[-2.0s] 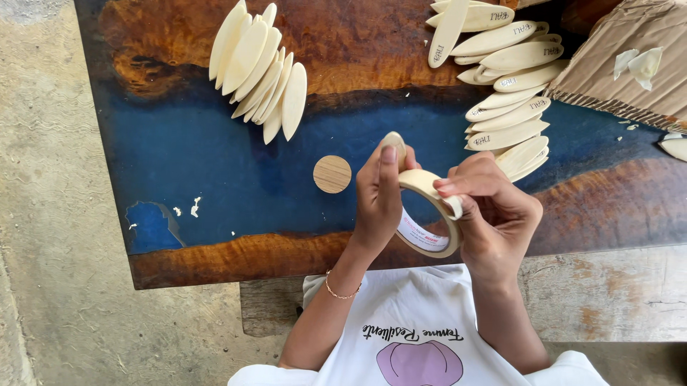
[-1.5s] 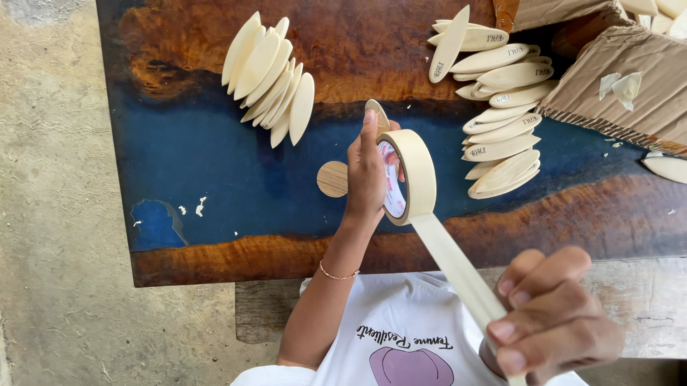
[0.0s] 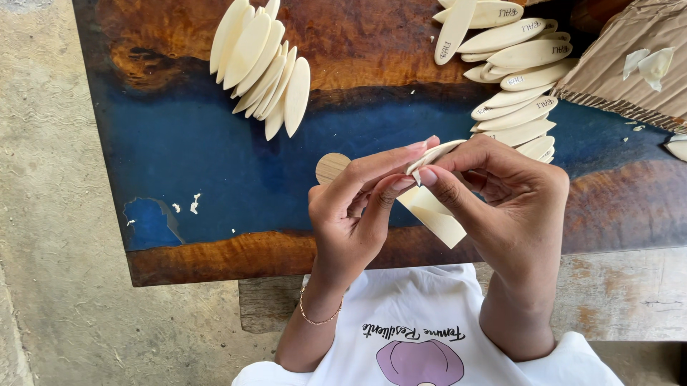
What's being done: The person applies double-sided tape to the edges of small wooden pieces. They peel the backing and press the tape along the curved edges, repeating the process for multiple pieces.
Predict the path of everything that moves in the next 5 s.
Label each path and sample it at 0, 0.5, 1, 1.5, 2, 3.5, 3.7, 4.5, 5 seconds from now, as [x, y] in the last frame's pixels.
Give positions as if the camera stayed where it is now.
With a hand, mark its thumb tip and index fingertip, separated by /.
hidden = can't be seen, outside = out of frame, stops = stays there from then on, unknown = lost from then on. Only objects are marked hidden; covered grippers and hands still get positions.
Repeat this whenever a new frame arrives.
roll of cream tape: [434, 214] [439, 220] [442, 223] [444, 222] [443, 221] [447, 227] stops
small surfboard-shaped wooden piece: [436, 154] [439, 157] [438, 159] [437, 156] [436, 168] [432, 172] stops
left hand: [403, 175]/[418, 154] [404, 179]/[423, 159] [405, 179]/[412, 165] [396, 175]/[406, 156] [398, 181]/[411, 161] [405, 188]/[414, 156] stops
right hand: [422, 171]/[431, 177] [428, 175]/[431, 184] [430, 181]/[432, 193] [439, 188]/[432, 175] [435, 185]/[497, 144] [425, 190]/[487, 161] [424, 190]/[489, 161] [426, 196]/[491, 170] [420, 198]/[487, 172]

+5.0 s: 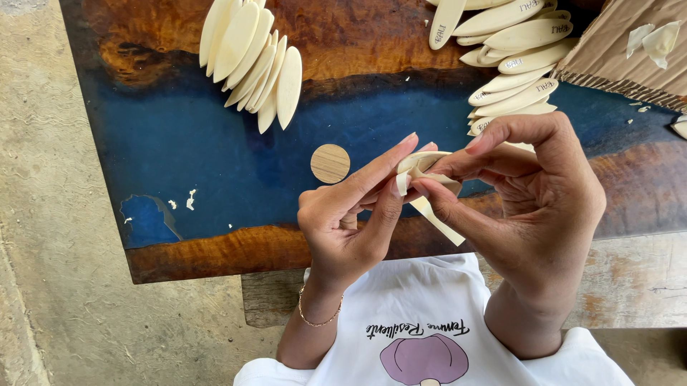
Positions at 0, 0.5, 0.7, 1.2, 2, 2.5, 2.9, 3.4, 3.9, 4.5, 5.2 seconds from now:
roll of cream tape: [440, 218] [439, 215] [439, 215] [443, 217] [442, 218] [438, 211] [438, 207] [437, 204] [438, 200] [434, 197] [429, 177]
small surfboard-shaped wooden piece: [425, 163] [419, 165] [417, 164] [417, 164] [418, 166] [411, 155] [417, 153] [412, 151] [416, 153] [419, 156] [403, 80]
left hand: [397, 177]/[404, 146] [390, 175]/[399, 146] [389, 175]/[398, 145] [389, 176]/[398, 143] [390, 178]/[397, 146] [378, 162]/[379, 130] [387, 161]/[387, 126] [386, 161]/[382, 127] [392, 162]/[388, 128] [388, 166]/[393, 130] [392, 98]/[382, 58]
right hand: [412, 186]/[480, 157] [411, 182]/[467, 152] [409, 179]/[478, 155] [411, 179]/[499, 155] [408, 185]/[498, 157] [425, 198]/[473, 164] [418, 188]/[456, 165] [421, 173]/[434, 177] [419, 176]/[437, 180] [417, 176]/[440, 180] [399, 110]/[417, 109]

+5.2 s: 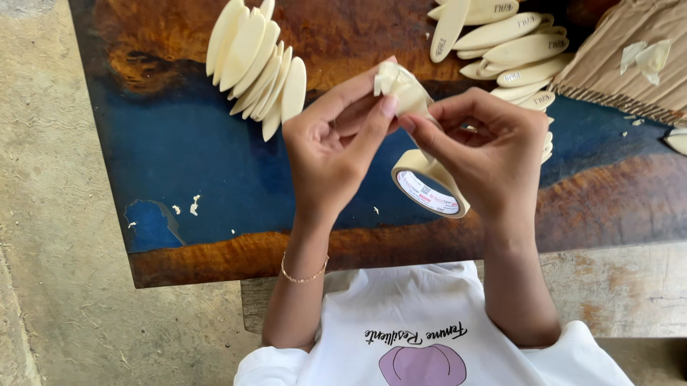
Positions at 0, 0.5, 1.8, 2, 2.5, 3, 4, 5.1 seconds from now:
roll of cream tape: [430, 184] [433, 149] [426, 143] [426, 143] [429, 151] [431, 147] [431, 154] [433, 156]
small surfboard-shaped wooden piece: [407, 91] [388, 59] [390, 60] [393, 61] [382, 60] [378, 62] [380, 67] [385, 64]
left hand: [397, 108]/[387, 70] [375, 65]/[364, 28] [378, 69]/[368, 30] [385, 75]/[370, 27] [374, 72]/[352, 25] [369, 69]/[345, 25] [370, 74]/[351, 29] [387, 72]/[387, 65]
right hand: [402, 120]/[420, 119] [388, 89]/[400, 86] [386, 92]/[401, 91] [387, 87]/[403, 89] [388, 102]/[398, 83] [391, 97]/[433, 70] [386, 101]/[397, 87] [394, 101]/[403, 78]

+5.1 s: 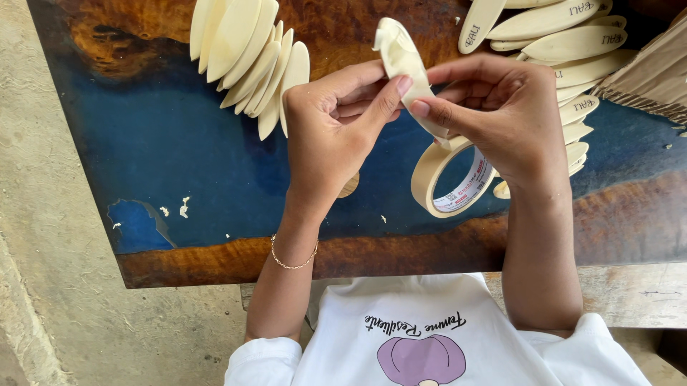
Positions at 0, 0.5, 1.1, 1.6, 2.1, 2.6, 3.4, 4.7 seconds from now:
left hand: [409, 84]/[409, 72] [398, 79]/[401, 81] [402, 87]/[405, 80] [408, 90]/[408, 80] [401, 87]/[398, 74] [402, 90]/[404, 79] [416, 101]/[413, 88] [407, 98]/[403, 96]
right hand: [412, 110]/[423, 80] [403, 114]/[438, 89] [403, 114]/[420, 72] [408, 118]/[425, 100] [406, 118]/[420, 93] [401, 121]/[412, 107] [413, 108]/[424, 99] [409, 124]/[423, 108]

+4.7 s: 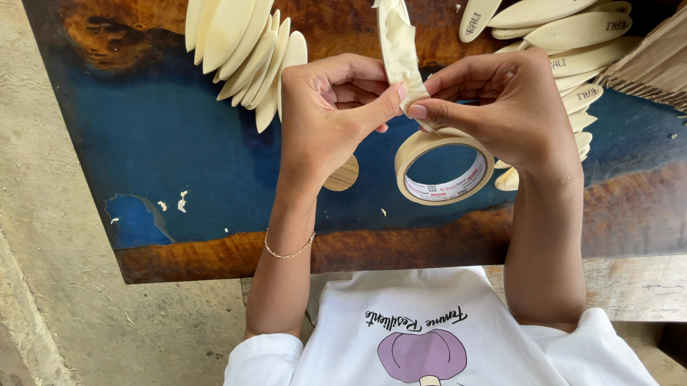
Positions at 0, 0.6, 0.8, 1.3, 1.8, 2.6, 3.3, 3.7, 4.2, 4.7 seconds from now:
roll of cream tape: [444, 165] [444, 166] [444, 165] [443, 165] [441, 162] [441, 163] [438, 162] [439, 160] [435, 158] [416, 151]
small surfboard-shaped wooden piece: [399, 50] [405, 50] [405, 50] [409, 50] [404, 47] [406, 50] [403, 51] [401, 47] [390, 45] [371, 41]
left hand: [407, 87]/[404, 85] [408, 85]/[405, 82] [408, 86]/[406, 83] [413, 87]/[409, 80] [412, 88]/[406, 66] [412, 92]/[407, 68] [411, 98]/[406, 72] [411, 89]/[405, 68] [411, 76]/[405, 67] [397, 68]/[388, 62]
right hand: [410, 114]/[424, 98] [411, 112]/[427, 107] [411, 112]/[425, 104] [411, 109]/[430, 104] [417, 114]/[430, 93] [415, 115]/[431, 98] [408, 118]/[427, 102] [414, 94]/[433, 72] [405, 86]/[419, 84] [409, 86]/[411, 82]

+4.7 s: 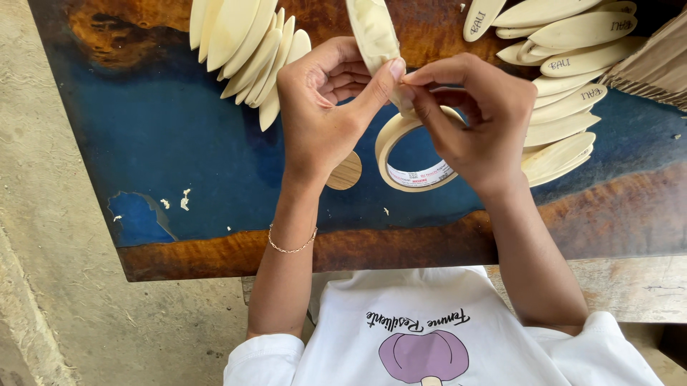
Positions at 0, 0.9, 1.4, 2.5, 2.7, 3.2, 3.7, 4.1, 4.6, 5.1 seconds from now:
small surfboard-shaped wooden piece: [377, 39] [378, 31] [370, 32] [371, 32] [382, 31] [389, 31] [393, 33] [438, 70] [450, 86] [455, 96]
left hand: [403, 66]/[393, 61] [408, 69]/[399, 61] [400, 63]/[390, 55] [407, 65]/[390, 58] [414, 76]/[400, 63] [417, 73]/[415, 57] [423, 74]/[423, 59] [446, 105]/[440, 102] [450, 117]/[450, 106] [446, 112]/[451, 109]
right hand: [414, 84]/[416, 81] [406, 83]/[420, 82] [399, 101]/[419, 97] [397, 101]/[427, 76] [406, 91]/[423, 69] [422, 77]/[436, 72] [425, 76]/[442, 63] [435, 83]/[456, 27] [442, 87]/[451, 37] [449, 76]/[462, 53]

